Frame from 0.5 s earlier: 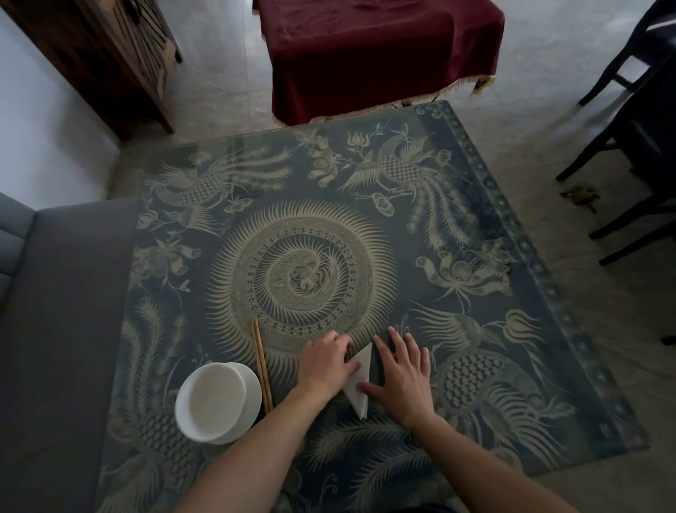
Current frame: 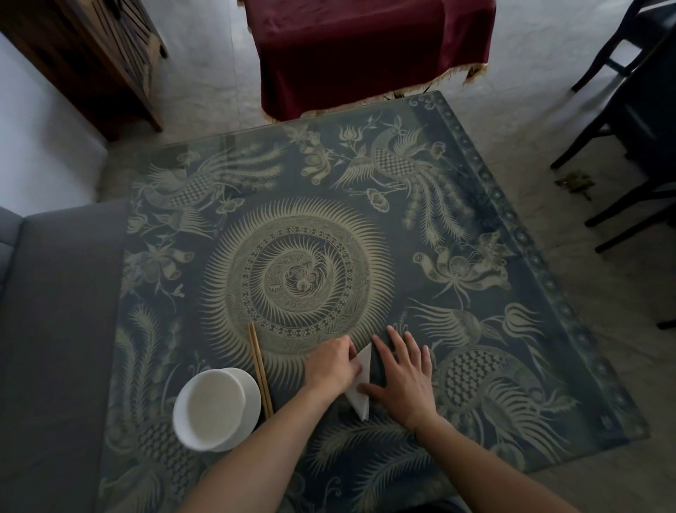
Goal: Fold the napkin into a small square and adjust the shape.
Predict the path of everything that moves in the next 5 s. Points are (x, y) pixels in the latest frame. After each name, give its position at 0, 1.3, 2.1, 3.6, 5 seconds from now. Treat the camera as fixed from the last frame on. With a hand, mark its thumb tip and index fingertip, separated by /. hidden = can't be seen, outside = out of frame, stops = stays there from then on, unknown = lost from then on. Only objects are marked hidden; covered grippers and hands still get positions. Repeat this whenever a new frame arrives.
white folded paper napkin: (359, 384) (354, 386) (354, 394) stops
left hand: (361, 359)/(354, 352) (352, 366)/(352, 357) (336, 373)/(339, 370) (353, 439)/(346, 385) (344, 440)/(342, 385)
right hand: (362, 381)/(378, 332) (363, 370)/(367, 362) (362, 383)/(365, 376) (367, 437)/(361, 389) (373, 433)/(357, 391)

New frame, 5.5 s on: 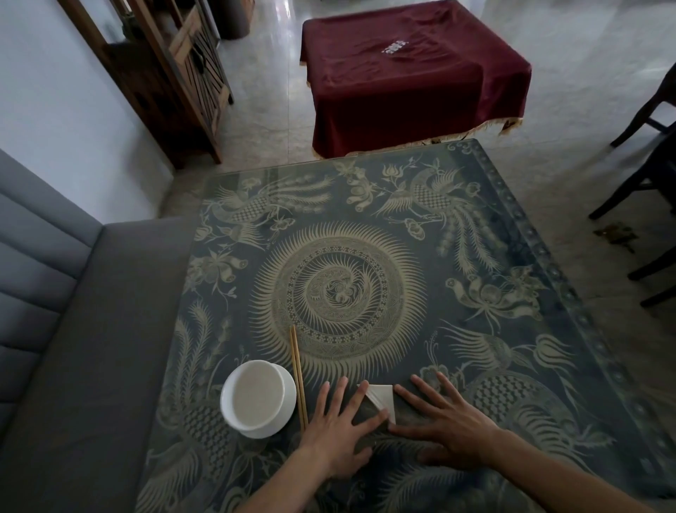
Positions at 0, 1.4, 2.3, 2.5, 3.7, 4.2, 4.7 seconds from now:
white folded paper napkin: (382, 400) (381, 400) (370, 377) (366, 361) (319, 387) stops
left hand: (371, 446)/(386, 407) (370, 388)/(365, 379) (363, 362)/(358, 356) (362, 355)/(358, 349) (316, 393)/(311, 379) (323, 406)/(321, 392) (321, 424)/(318, 399)
right hand: (421, 460)/(392, 420) (384, 400)/(381, 383) (378, 371)/(378, 368) (374, 359)/(375, 355) (329, 390)/(330, 385) (326, 386)/(331, 381) (324, 389)/(330, 382)

